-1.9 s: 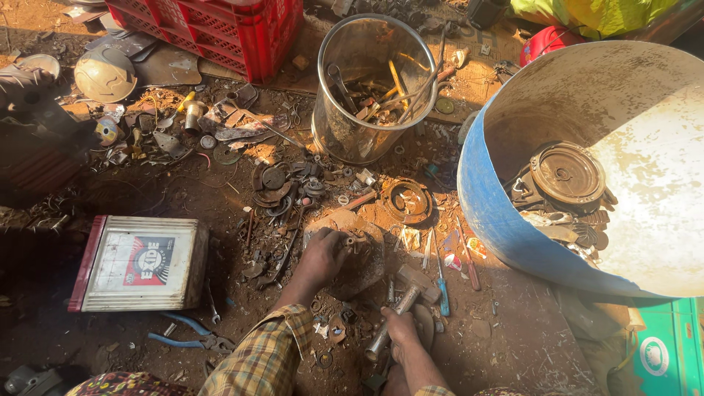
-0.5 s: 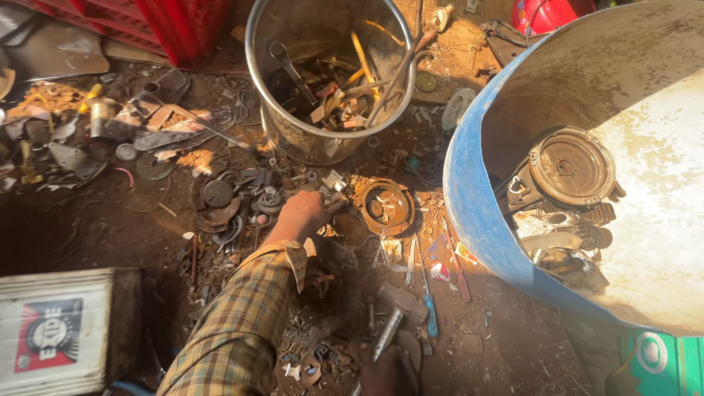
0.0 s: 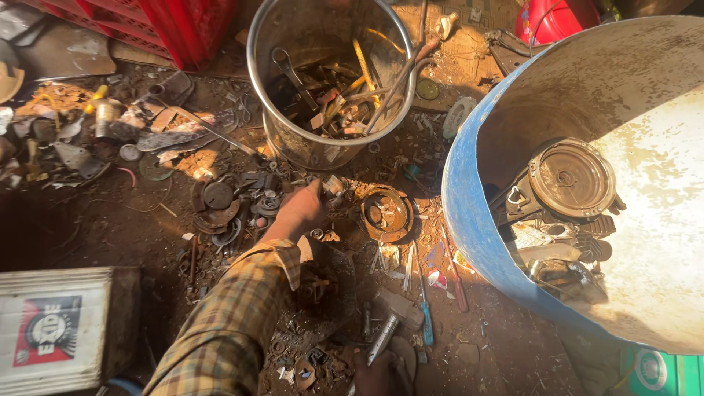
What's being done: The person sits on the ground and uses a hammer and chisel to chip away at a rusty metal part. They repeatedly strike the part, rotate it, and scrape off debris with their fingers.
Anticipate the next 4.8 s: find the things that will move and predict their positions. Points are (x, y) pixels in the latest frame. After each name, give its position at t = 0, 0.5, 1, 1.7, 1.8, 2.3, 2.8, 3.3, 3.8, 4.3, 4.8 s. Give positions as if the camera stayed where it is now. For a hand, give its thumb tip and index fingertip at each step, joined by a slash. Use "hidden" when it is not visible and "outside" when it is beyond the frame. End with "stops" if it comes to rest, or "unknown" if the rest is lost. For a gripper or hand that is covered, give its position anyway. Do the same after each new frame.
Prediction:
steel-handled hammer: (389, 328) (388, 327) (395, 315) (304, 336) (305, 345) (342, 316) (392, 315) (393, 332) (398, 331) (413, 321) (408, 343)
short metal chisel: (328, 191) (256, 281) (273, 283) (281, 291) (282, 290) (288, 289) (240, 270) (256, 290) (300, 303) (294, 322) (260, 312)
left hand: (320, 207)/(316, 191) (269, 262)/(256, 254) (291, 280)/(281, 252) (295, 286)/(295, 272) (297, 284)/(295, 275) (300, 289)/(296, 278) (249, 255)/(256, 254) (279, 280)/(273, 280) (323, 289)/(308, 288) (313, 310)/(304, 302) (273, 299)/(276, 294)
right hand: (358, 367)/(364, 354) (371, 338)/(370, 344) (379, 334)/(383, 322) outside/(321, 334) outside/(322, 336) (331, 383)/(345, 324) (365, 395)/(379, 352) (374, 355)/(382, 345) (379, 362)/(386, 347) (393, 362)/(402, 341) (389, 383)/(394, 359)

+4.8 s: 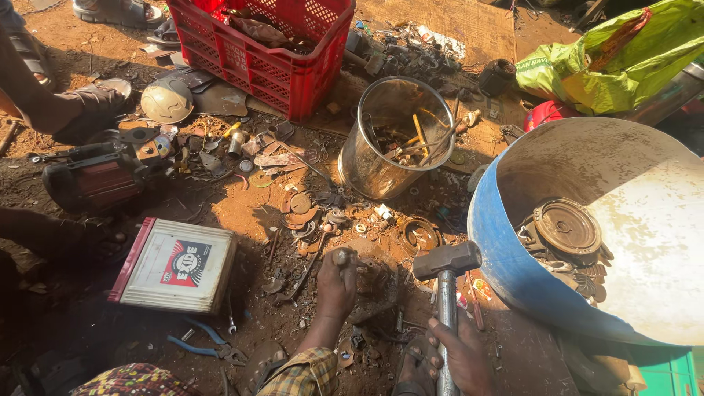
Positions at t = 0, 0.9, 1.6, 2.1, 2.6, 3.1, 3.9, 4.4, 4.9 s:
steel-handled hammer: (447, 297) (447, 342) (459, 306) (465, 309) (438, 338) (474, 304) (386, 293) (547, 314) (406, 289)
short metal chisel: (347, 261) (374, 282) (352, 258) (358, 273) (374, 284) (350, 261) (344, 263) (357, 270) (345, 263)
left hand: (352, 259)/(351, 259) (381, 287)/(381, 264) (360, 255)/(360, 258) (365, 272)/(365, 262) (377, 284)/(378, 266) (357, 263)/(356, 252) (357, 263)/(354, 253) (365, 268)/(366, 256) (355, 260)/(356, 252)
right hand: (432, 321)/(434, 313) (414, 344)/(433, 314) (433, 342)/(455, 303) (434, 345)/(454, 304) (411, 344)/(429, 307) (442, 334)/(458, 309) (396, 337)/(404, 292) (480, 336)/(502, 313) (408, 338)/(413, 305)

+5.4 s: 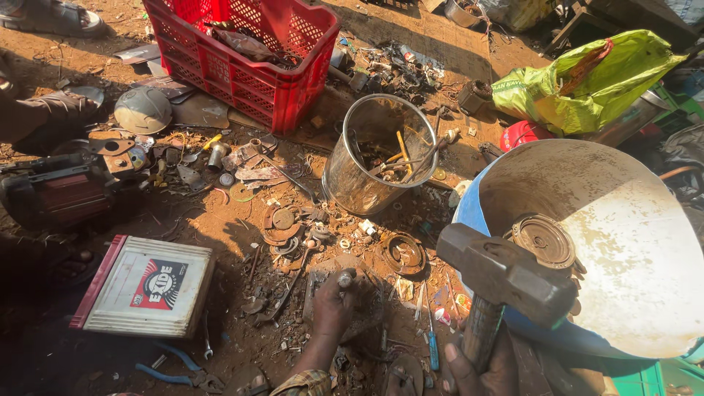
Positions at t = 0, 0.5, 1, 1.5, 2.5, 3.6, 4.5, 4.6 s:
steel-handled hammer: (489, 308) (382, 311) (431, 319) (396, 333) (377, 343) stops
short metal chisel: (344, 284) (331, 279) (318, 275) (338, 286) (345, 295) (280, 292) stops
round rusty ribbed metal part: (361, 297) (361, 297) (361, 297) (361, 297) (352, 270) (366, 279) (394, 272) (395, 274)
left hand: (355, 283)/(352, 273) (365, 287)/(362, 274) (333, 269)/(327, 276) (353, 288)/(345, 284) (357, 297)/(349, 288) (334, 258)/(311, 245) (382, 257)/(376, 252) (382, 260)/(373, 257)
right hand: (452, 351)/(468, 322) (387, 355)/(396, 316) (419, 324)/(421, 328) (385, 344)/(399, 345) (358, 278)/(358, 272) (361, 294)/(353, 298) (365, 301)/(350, 299) (364, 299)/(348, 299)

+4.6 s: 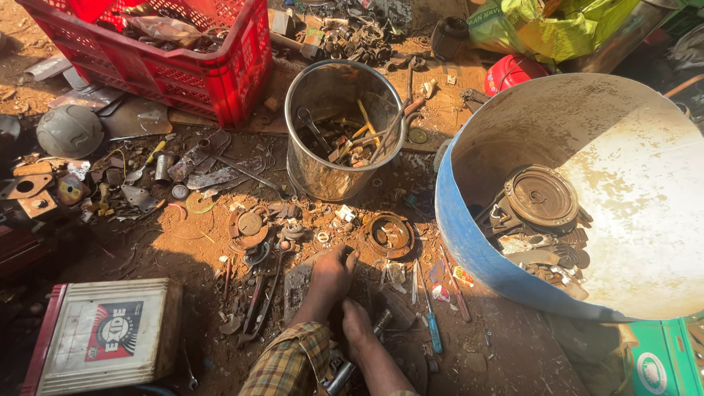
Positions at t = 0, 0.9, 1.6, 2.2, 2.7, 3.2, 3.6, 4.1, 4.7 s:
round rusty ribbed metal part: (350, 289) (345, 291) (331, 291) (327, 289) (327, 291) (326, 291) (336, 273) (345, 290) (342, 293)
left hand: (356, 254)/(347, 250) (315, 256)/(318, 244) (330, 298)/(326, 271) (328, 308)/(315, 251) (332, 315)/(316, 273) (335, 313)/(316, 271) (321, 274)/(313, 259) (339, 268)/(342, 252) (341, 283)/(331, 260)
right hand: (345, 297)/(328, 299) (416, 308)/(438, 294) (345, 285)/(347, 280) (338, 303)/(342, 268) (324, 306)/(338, 278) (324, 306)/(334, 275) (351, 280)/(357, 273) (371, 281)/(362, 263) (364, 287)/(355, 276)

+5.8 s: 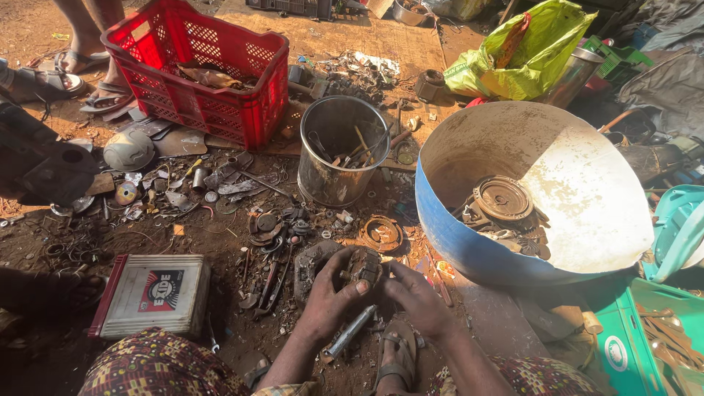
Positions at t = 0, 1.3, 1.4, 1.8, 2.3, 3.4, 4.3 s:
round rusty ribbed metal part: (362, 271) (354, 272) (358, 270) (363, 271) (361, 271) (362, 296) (342, 287)
left hand: (367, 285)/(350, 249) (339, 272)/(354, 246) (346, 277)/(359, 245) (359, 285)/(357, 249) (367, 296)/(358, 235) (358, 275)/(355, 275) (351, 274)/(331, 281)
right hand: (384, 283)/(370, 265) (400, 283)/(392, 279) (397, 284)/(397, 284) (402, 284)/(401, 287) (404, 292)/(394, 282) (430, 272)/(435, 258) (421, 323)/(433, 326)

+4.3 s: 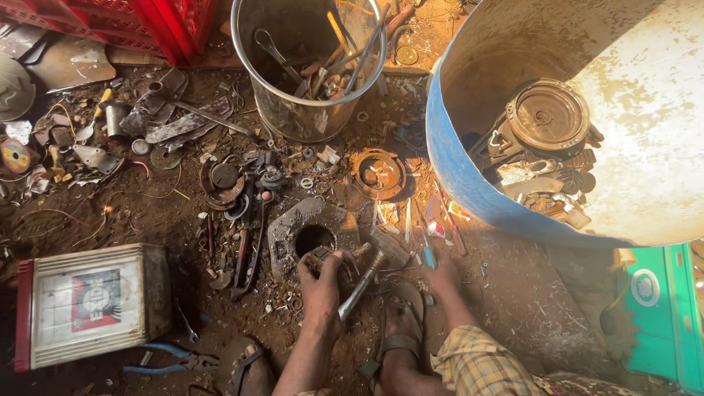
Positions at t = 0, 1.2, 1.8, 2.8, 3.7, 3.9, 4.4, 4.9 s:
round rusty ribbed metal part: (327, 267) (334, 284) (336, 272) (341, 268) (343, 271) (343, 273) (343, 276) (346, 279)
blue-handled screwdriver: (427, 249) outside outside (494, 361) (475, 357) (477, 362) (478, 378) (468, 368)
left hand: (336, 255)/(311, 255) (344, 284)/(322, 260) (350, 279)/(325, 238) (371, 279)/(324, 234) (376, 282)/(323, 238) (376, 288)/(327, 241) (377, 292)/(325, 244) (380, 296)/(333, 244)
right hand: (422, 266)/(436, 265) (551, 382)/(536, 346) (532, 383)/(522, 341) (500, 367)/(500, 321) (491, 359)/(485, 350) (489, 359)/(482, 336) (476, 364)/(472, 339) (466, 355)/(452, 366)

